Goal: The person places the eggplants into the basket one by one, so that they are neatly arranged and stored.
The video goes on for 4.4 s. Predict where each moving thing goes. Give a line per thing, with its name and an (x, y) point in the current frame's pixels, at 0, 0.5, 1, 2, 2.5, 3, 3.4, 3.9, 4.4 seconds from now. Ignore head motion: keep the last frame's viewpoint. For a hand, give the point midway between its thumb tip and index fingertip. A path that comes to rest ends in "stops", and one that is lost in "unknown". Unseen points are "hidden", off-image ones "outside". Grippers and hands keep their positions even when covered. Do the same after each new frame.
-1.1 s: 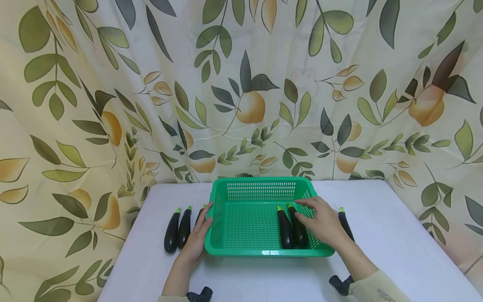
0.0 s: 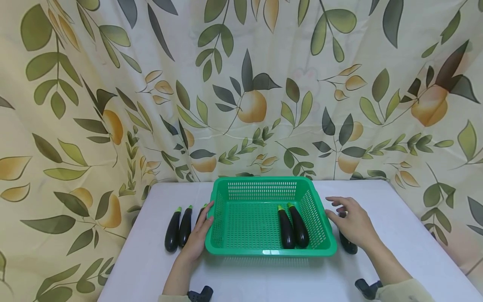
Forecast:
dark purple eggplant with green stem: (346, 233) (346, 233) (346, 233) (346, 232) (346, 231) (346, 229) (345, 226) (345, 220) (345, 215)
right hand: (335, 205) (341, 208) (346, 213) (349, 222) (348, 223) (348, 221) (347, 218) (348, 213) (347, 209)

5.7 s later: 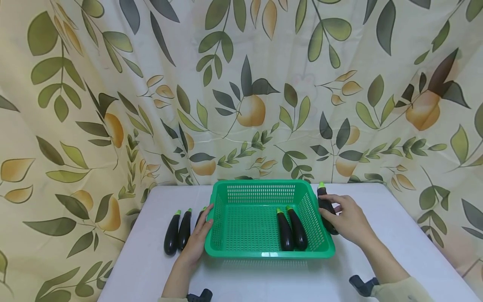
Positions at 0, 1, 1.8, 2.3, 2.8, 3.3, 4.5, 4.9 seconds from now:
dark purple eggplant with green stem: (327, 211) (307, 211) (292, 217) (285, 218) (281, 220) (276, 222) (273, 227) (273, 228)
right hand: (328, 203) (308, 206) (293, 211) (287, 214) (281, 216) (278, 219) (273, 225) (272, 226)

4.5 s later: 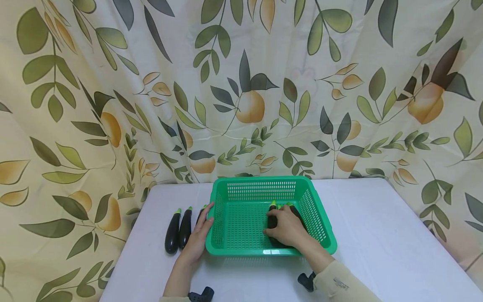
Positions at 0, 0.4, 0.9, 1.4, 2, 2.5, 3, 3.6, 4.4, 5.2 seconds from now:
right hand: (274, 223) (273, 223) (271, 225) (271, 226) (274, 227) (275, 226) (274, 223) (274, 217) (290, 209) (306, 204)

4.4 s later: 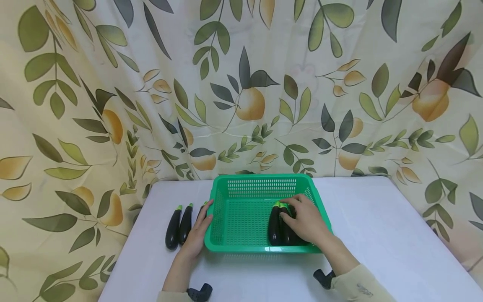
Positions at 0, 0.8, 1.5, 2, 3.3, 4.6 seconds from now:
right hand: (290, 207) (305, 203) (319, 203) stops

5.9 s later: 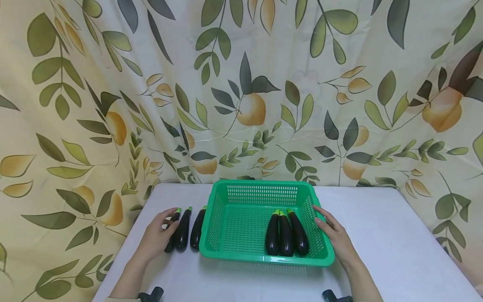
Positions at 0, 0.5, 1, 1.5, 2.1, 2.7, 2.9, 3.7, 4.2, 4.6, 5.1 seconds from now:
dark purple eggplant with green stem: (172, 231) (172, 230) (171, 231) (170, 230) (171, 220) (181, 211) (186, 209) (203, 208) (211, 209) (217, 210) (225, 212)
left hand: (187, 215) (182, 220) (183, 223) (182, 223) (185, 214) (197, 207) (201, 205) (217, 205) (226, 206) (232, 206) (240, 208)

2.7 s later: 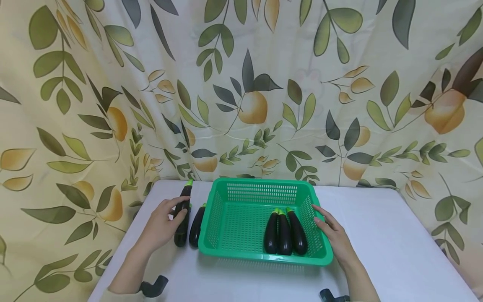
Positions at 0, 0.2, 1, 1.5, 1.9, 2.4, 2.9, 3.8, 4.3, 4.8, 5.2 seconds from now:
dark purple eggplant with green stem: (181, 208) (186, 206) (202, 205) (211, 207) (217, 208) (224, 210) (232, 213) (240, 214) (242, 216) (246, 220) (249, 222)
left hand: (197, 204) (201, 203) (217, 203) (226, 204) (232, 204) (239, 206) (247, 209) (255, 212) (257, 213) (262, 219) (264, 222)

